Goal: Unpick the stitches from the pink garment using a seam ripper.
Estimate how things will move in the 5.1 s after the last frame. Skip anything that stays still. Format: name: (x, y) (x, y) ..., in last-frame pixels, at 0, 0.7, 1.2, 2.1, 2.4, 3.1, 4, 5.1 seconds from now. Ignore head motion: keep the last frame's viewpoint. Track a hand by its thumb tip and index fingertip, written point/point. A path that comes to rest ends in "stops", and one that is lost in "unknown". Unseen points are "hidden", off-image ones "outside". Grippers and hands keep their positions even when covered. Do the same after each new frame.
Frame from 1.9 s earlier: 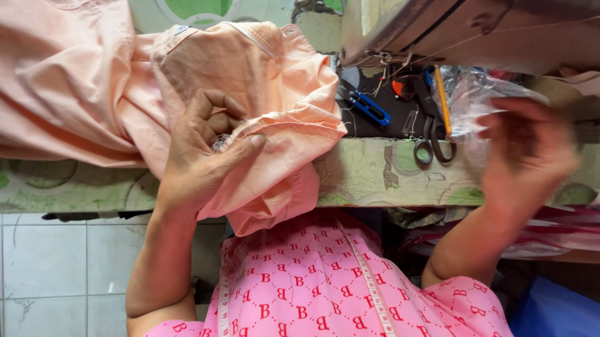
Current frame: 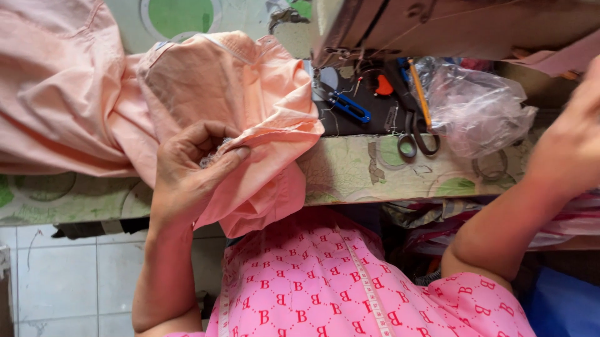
pale pink garment: (192, 117) (172, 122) (177, 120) (170, 117) (165, 120) (162, 123) (160, 124) (155, 129)
left hand: (247, 150)/(238, 140) (216, 139)/(204, 125) (178, 129)/(162, 120) (228, 143)/(220, 136) (227, 145)/(223, 133) (222, 141)/(221, 134) (236, 142)/(228, 128) (238, 149)/(216, 132)
right hand: (593, 76)/(585, 91) (377, 98)/(399, 93) (389, 100)/(401, 98) (272, 162)/(260, 152) (258, 140)/(241, 134) (260, 142)/(230, 129) (253, 118)/(236, 122) (255, 131)/(253, 135)

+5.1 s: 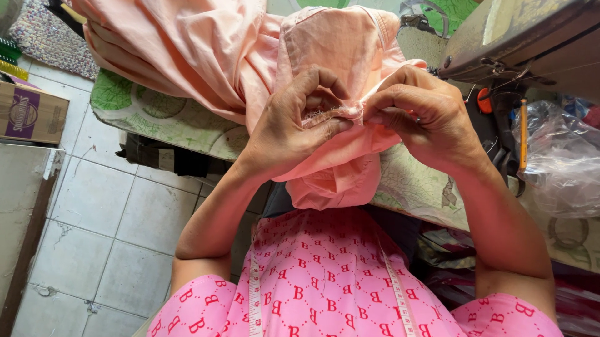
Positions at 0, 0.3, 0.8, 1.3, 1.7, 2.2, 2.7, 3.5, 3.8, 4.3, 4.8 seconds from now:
pale pink garment: (286, 80) (286, 79) (285, 79) (278, 88) (283, 82) (281, 80) (289, 79) (276, 82) (273, 77) (289, 71) (288, 71)
left hand: (351, 122)/(343, 100) (354, 122)/(344, 106) (357, 135)/(361, 117) (308, 157)/(306, 158) (284, 111)/(291, 115) (303, 128)/(295, 119) (248, 50)/(253, 42) (390, 119)/(378, 93) (388, 95)/(395, 105) (381, 95)/(382, 107) (394, 111)/(378, 111)
right hand: (368, 112)/(365, 115) (366, 114)/(367, 121) (362, 141)/(369, 118) (445, 115)/(447, 110) (434, 137)/(430, 132) (433, 129)/(433, 131) (418, 134)/(421, 129) (437, 132)/(440, 129) (438, 133)/(442, 129) (438, 128)/(439, 127) (437, 138)/(447, 122)

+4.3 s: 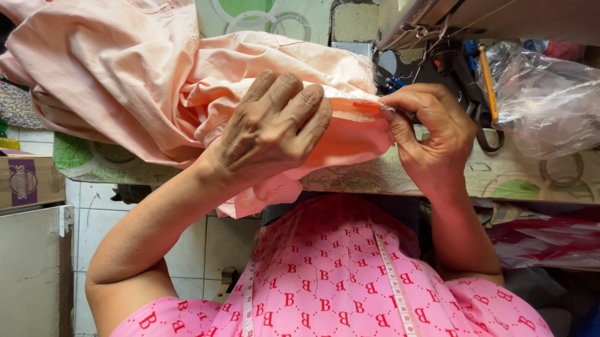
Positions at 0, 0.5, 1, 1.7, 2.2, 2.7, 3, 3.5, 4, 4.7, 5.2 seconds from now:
pale pink garment: (211, 89) (212, 88) (216, 87) (216, 93) (215, 90) (230, 94) (221, 98) (219, 92) (222, 101) (222, 108) (225, 103)
left hand: (306, 89)/(314, 100) (333, 99)/(314, 105) (319, 95)/(329, 108) (300, 145)/(305, 136) (287, 124)/(291, 117) (295, 97)/(282, 93) (290, 83)/(284, 79) (345, 87)/(341, 81) (332, 96)/(328, 91) (353, 90)/(331, 89) (329, 80)/(329, 77)
right hand: (387, 103)/(387, 102) (387, 115)/(395, 94) (401, 109)/(399, 114) (401, 125)/(392, 117) (392, 123)/(393, 117) (377, 130)/(385, 117) (375, 122)/(381, 116) (386, 115)/(384, 114) (389, 110)/(388, 108) (387, 119)/(386, 100) (388, 116)/(393, 98)

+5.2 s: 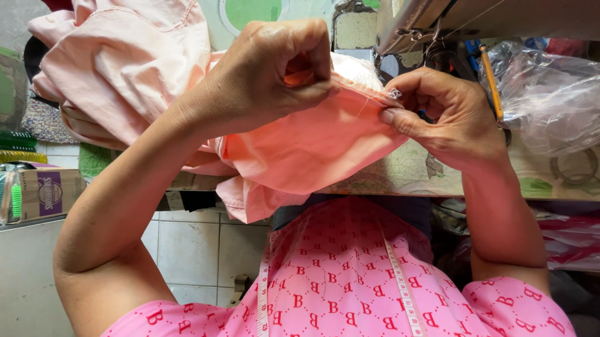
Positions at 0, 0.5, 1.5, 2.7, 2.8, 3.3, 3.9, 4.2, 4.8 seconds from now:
pale pink garment: (225, 108) (227, 106) (222, 110) (213, 97) (214, 95) (216, 90) (214, 92) (213, 94) (218, 94)
left hand: (319, 82)/(317, 79) (333, 89)/(345, 71) (326, 110)/(316, 101) (332, 106)/(336, 100) (340, 104)/(334, 100) (336, 104)/(329, 102) (328, 123)/(321, 125) (321, 115)/(325, 99) (313, 131)/(317, 118)
right hand: (380, 115)/(385, 98) (376, 124)/(373, 105) (364, 125)/(371, 113) (368, 119)/(372, 115) (372, 125)/(376, 114) (378, 143)/(386, 127) (376, 148)/(376, 133) (374, 145)/(385, 122) (369, 151)/(374, 139)

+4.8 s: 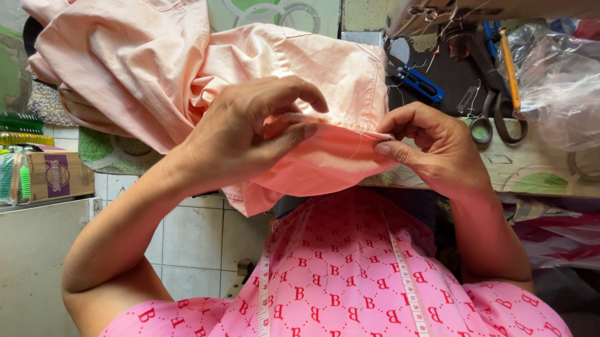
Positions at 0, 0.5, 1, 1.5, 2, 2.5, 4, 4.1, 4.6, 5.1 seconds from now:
pale pink garment: (216, 84) (226, 92) (227, 93) (220, 98) (208, 109) (208, 106) (218, 107) (221, 107) (217, 104) (220, 102)
left hand: (316, 126)/(321, 113) (290, 147)/(291, 152) (285, 142)/(280, 146) (300, 128)/(297, 135) (284, 99)/(280, 109) (255, 94)/(268, 99) (265, 73)/(260, 76) (269, 69)/(262, 73) (285, 97)/(275, 102) (301, 119)/(303, 129)
right hand: (376, 146)/(382, 134) (360, 153)/(367, 147) (361, 154)/(363, 143) (335, 152)/(343, 127) (365, 101)/(364, 104) (377, 100)/(383, 103) (385, 113)/(390, 106) (385, 114)/(391, 108) (381, 120)/(385, 127) (385, 143)/(376, 140)

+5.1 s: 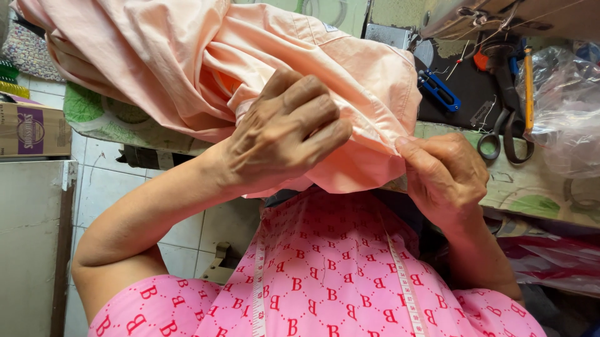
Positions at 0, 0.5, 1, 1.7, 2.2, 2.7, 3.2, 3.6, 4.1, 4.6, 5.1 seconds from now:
pale pink garment: (248, 80) (250, 81) (248, 81) (243, 87) (251, 83) (255, 83) (240, 64) (235, 68) (224, 71) (214, 79) (198, 78)
left hand: (340, 112)/(337, 123) (328, 151)/(336, 142) (317, 137)/(321, 127) (266, 130)/(237, 79) (229, 57)/(243, 39) (272, 5)/outside (248, 95)/(214, 72) (119, 43)/(114, 14) (224, 128)/(199, 104) (164, 137)/(164, 131) (302, 145)/(312, 137)
right hand: (409, 148)/(400, 145) (402, 150)/(394, 146) (409, 135)/(399, 135) (426, 61)/(421, 62) (466, 80)/(475, 79) (372, 170)/(373, 163) (298, 23)/(283, 21) outside (302, 65)/(294, 55) (401, 186)/(396, 141) outside

